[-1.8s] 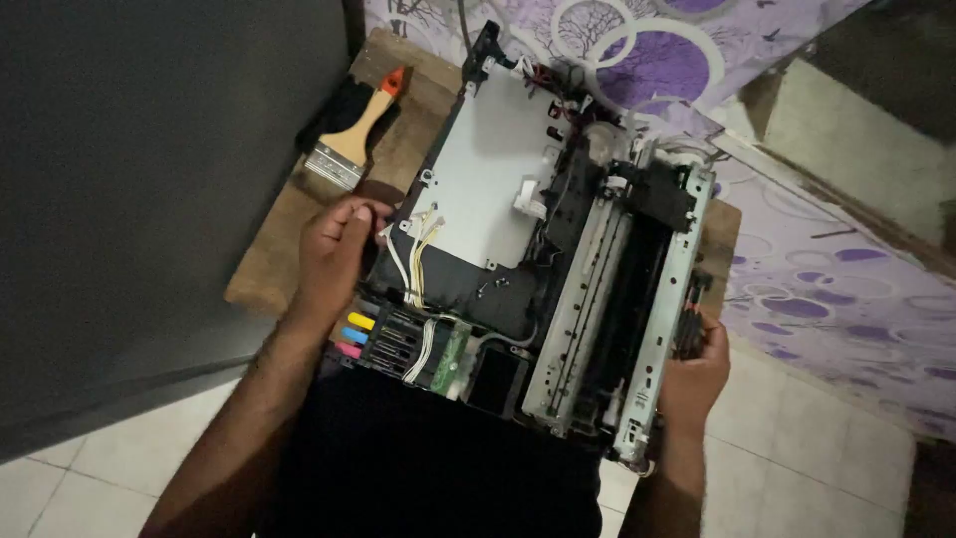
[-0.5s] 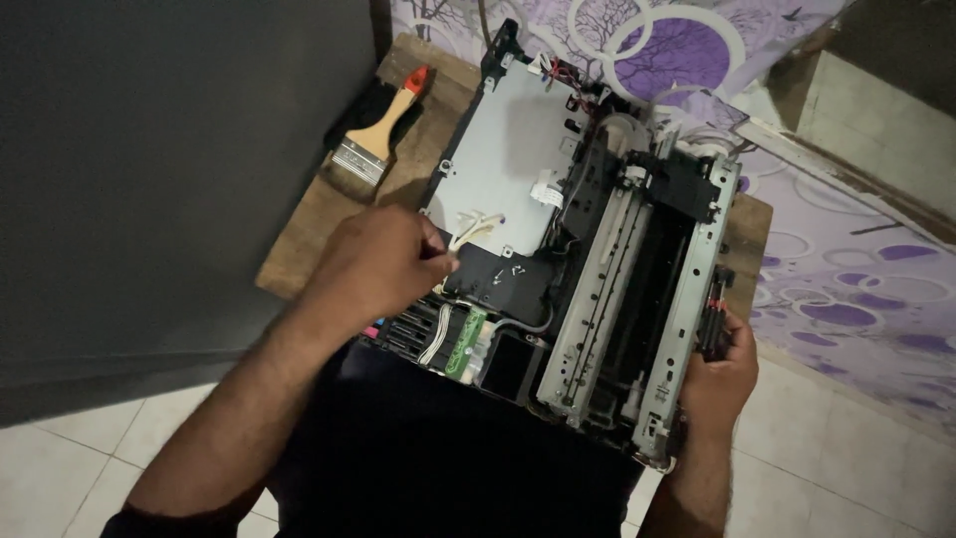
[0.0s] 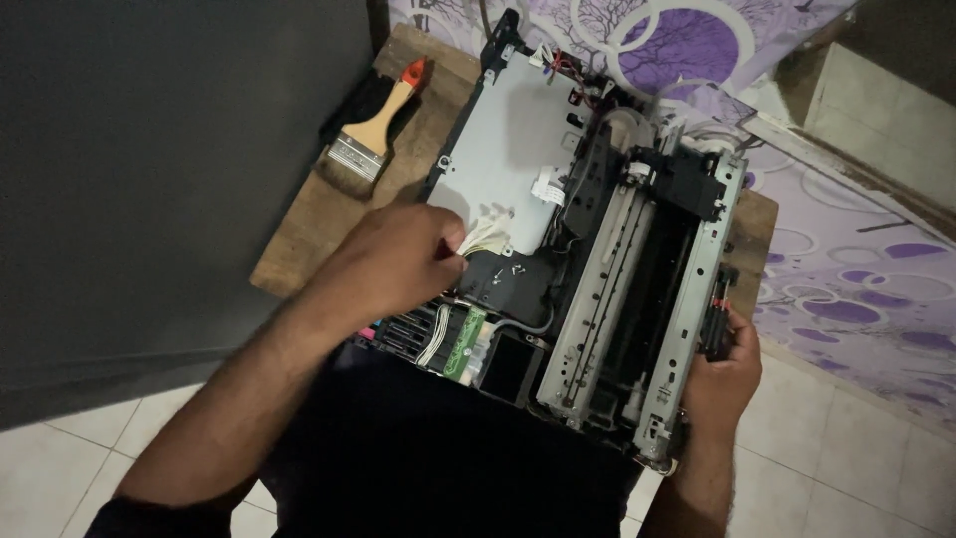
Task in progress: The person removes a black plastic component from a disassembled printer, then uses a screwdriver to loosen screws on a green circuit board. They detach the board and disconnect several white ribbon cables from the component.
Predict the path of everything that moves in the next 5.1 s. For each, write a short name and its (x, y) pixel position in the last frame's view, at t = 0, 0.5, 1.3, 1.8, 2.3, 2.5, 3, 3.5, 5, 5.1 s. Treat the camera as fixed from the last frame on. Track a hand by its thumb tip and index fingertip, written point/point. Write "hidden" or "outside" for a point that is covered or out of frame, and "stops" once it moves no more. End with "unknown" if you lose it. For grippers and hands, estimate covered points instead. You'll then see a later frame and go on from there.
white cable bundle: (472, 239) (466, 238) (482, 263) (484, 260) (507, 269) (500, 260) (479, 241) (425, 254) (434, 257) (434, 257)
left hand: (461, 266)/(457, 267) (460, 270)/(452, 264) (459, 289)/(470, 276) (472, 291)/(475, 279) (486, 296)/(495, 290) (473, 291)/(486, 284) (471, 277)/(476, 256) (424, 238)/(417, 234) (402, 371)/(375, 273) (402, 407)/(376, 258)

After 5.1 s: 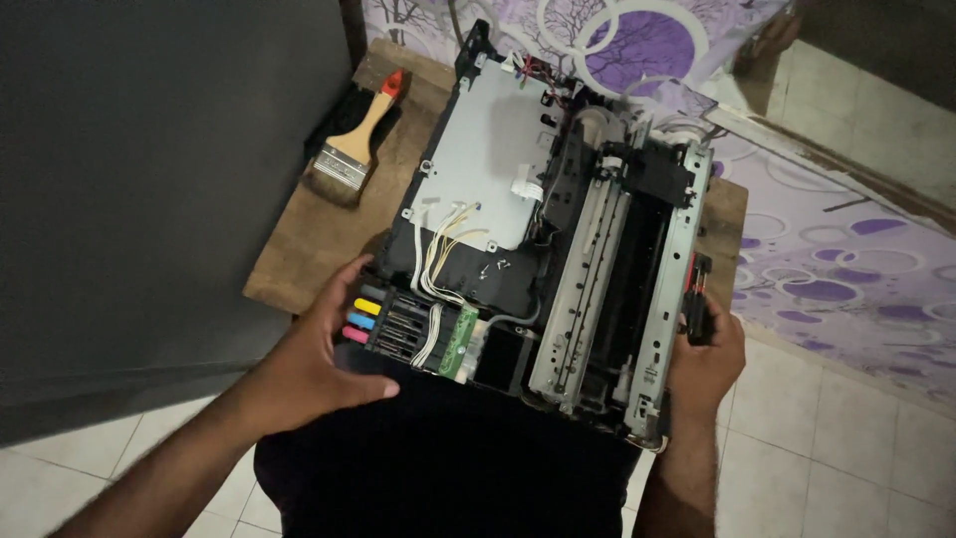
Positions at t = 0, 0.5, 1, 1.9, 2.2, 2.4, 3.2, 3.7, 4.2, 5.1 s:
black ink cartridge holder with green circuit boards: (417, 332) (423, 335) (422, 333) (455, 306) (453, 297) (445, 298) (467, 327) (484, 332) (531, 347) (646, 360)
white cable bundle: (423, 254) (423, 254) (423, 254) (460, 228) (462, 225) (458, 224) hidden hidden hidden (562, 249)
left hand: (401, 399)/(367, 259) (384, 370)/(403, 278) (390, 371)/(405, 283) (442, 325)/(432, 213) (438, 300)/(435, 222) (444, 306)/(439, 219) (500, 340)/(470, 244) (510, 342)/(477, 242) (570, 366)/(520, 236) (565, 342)/(563, 328)
right hand: (678, 317)/(703, 298) (674, 316)/(712, 293) (679, 318)/(717, 292) (684, 319)/(722, 288) (700, 311)/(734, 297) (707, 310)/(737, 303) (513, 392)/(530, 354) (526, 384)/(533, 388) (489, 397)/(610, 345) (595, 407)/(636, 384)

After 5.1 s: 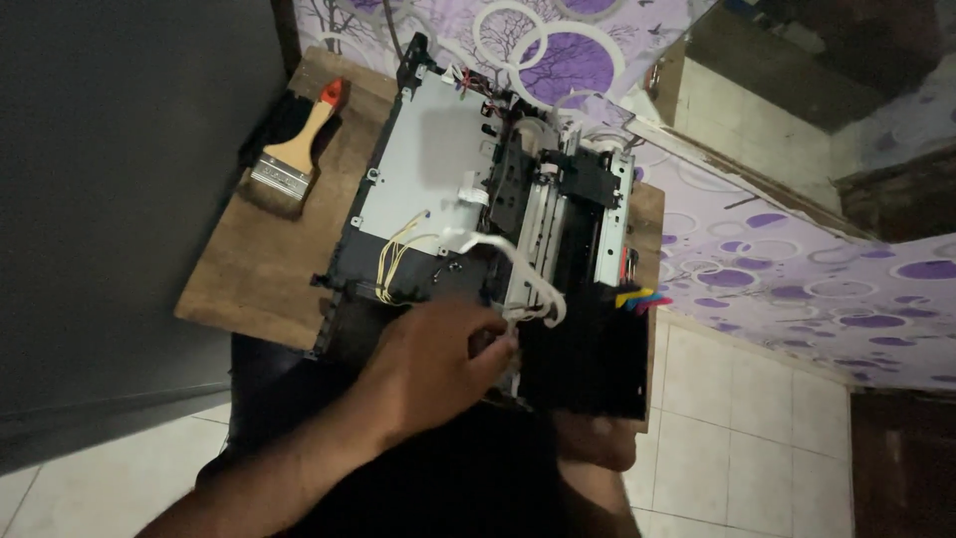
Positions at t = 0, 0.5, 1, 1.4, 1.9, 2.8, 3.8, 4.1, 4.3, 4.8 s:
black ink cartridge holder with green circuit boards: (587, 351) (548, 394) (518, 411) (434, 353) (406, 303) (385, 326) (411, 336) (430, 358) (411, 359) (444, 353)
white cable bundle: (505, 254) (458, 294) (426, 313) (377, 270) (382, 216) (367, 224) (366, 223) (371, 235) (355, 253) (366, 257)
left hand: (515, 340)/(512, 327) (488, 344)/(489, 357) (474, 358)/(506, 346) (424, 459)/(405, 316) (390, 354)/(378, 334) (369, 358)/(373, 292) (441, 410)/(422, 253) (427, 422)/(442, 294) (423, 412)/(424, 307) (432, 409)/(431, 300)
right hand: (544, 401)/(579, 375) (545, 447)/(603, 345) (520, 484)/(581, 373) (445, 424)/(459, 370) (527, 349)/(588, 261) (430, 432)/(488, 269) (411, 391)/(436, 276) (437, 402)/(447, 282) (468, 446)/(494, 292) (658, 292)/(692, 275)

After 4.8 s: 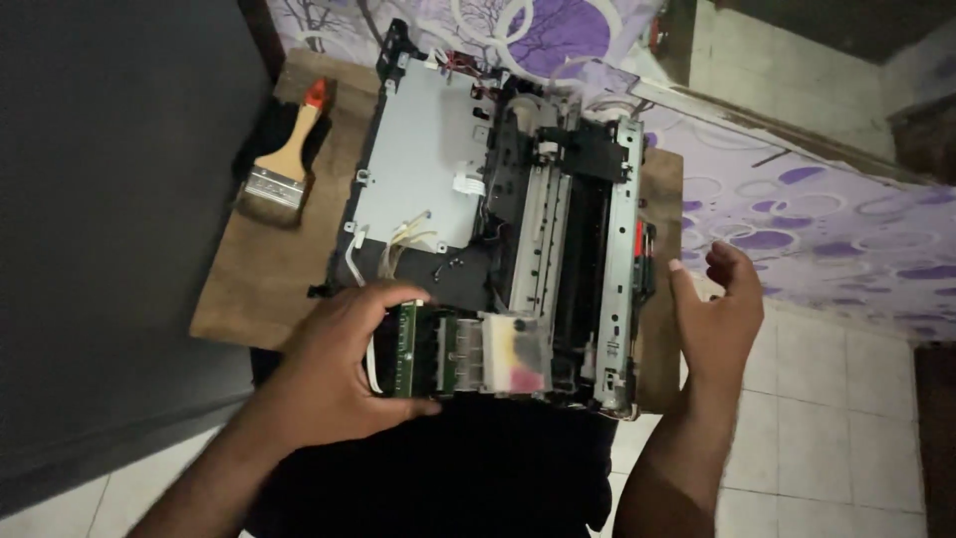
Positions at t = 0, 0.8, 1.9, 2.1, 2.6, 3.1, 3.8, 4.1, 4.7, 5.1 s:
red and black screwdriver: (644, 260) (692, 254) (632, 304) (630, 298) (621, 295) (625, 298) (610, 327) (655, 347) (660, 382) (677, 420)
right hand: (676, 267)/(713, 245) (685, 254)/(678, 254) (624, 338)/(660, 236) (619, 324)/(653, 236) (615, 322)/(644, 228) (617, 326)/(650, 234) (578, 347)/(628, 262) (620, 362)/(735, 274) (639, 400)/(703, 279) (681, 488)/(685, 324)

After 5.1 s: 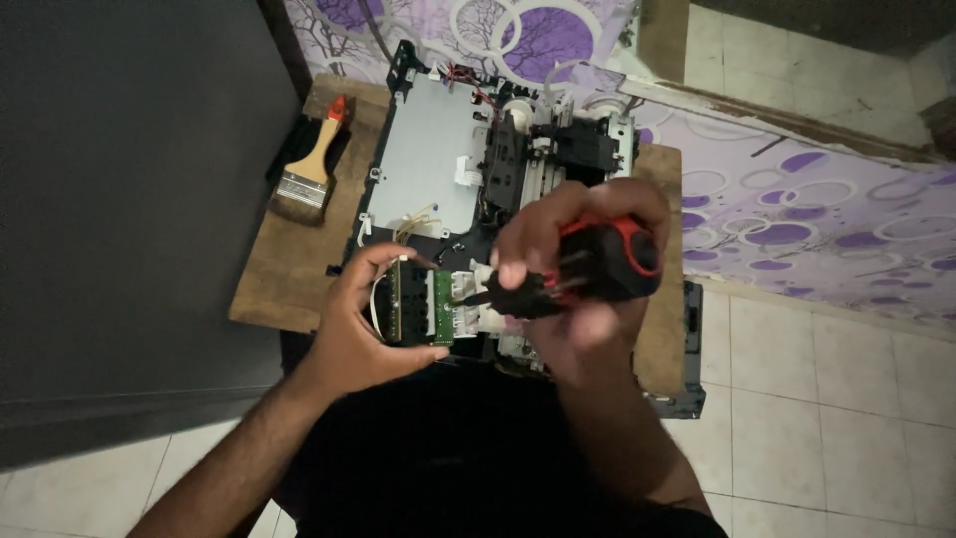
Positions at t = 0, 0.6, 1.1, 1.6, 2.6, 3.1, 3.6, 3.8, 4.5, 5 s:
red and black screwdriver: (574, 272) (566, 279) (580, 274) (589, 262) (577, 253) (566, 260) (576, 259) (564, 236) (559, 239) (548, 247)
right hand: (588, 336)/(592, 215) (618, 321)/(578, 235) (679, 312)/(611, 220) (741, 265)/(617, 210) (677, 248)/(553, 125) (636, 298)/(571, 191) (623, 319)/(617, 211) (664, 216)/(546, 134) (621, 236)/(565, 93) (645, 254)/(548, 161)

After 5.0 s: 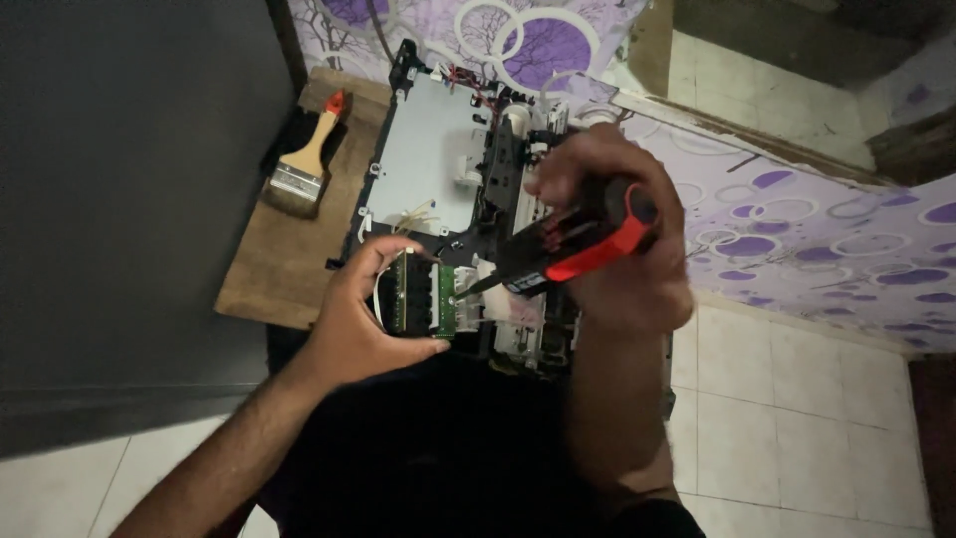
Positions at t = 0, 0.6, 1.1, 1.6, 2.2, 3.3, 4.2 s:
red and black screwdriver: (575, 242) (574, 261) (582, 253) (586, 248) (583, 238) (594, 224) (602, 219)
right hand: (668, 250)/(576, 162) (610, 314)/(619, 206) (661, 321)/(615, 190) (640, 270)/(571, 147) (629, 263)/(622, 80) (707, 232)/(608, 91) (703, 218)/(613, 152)

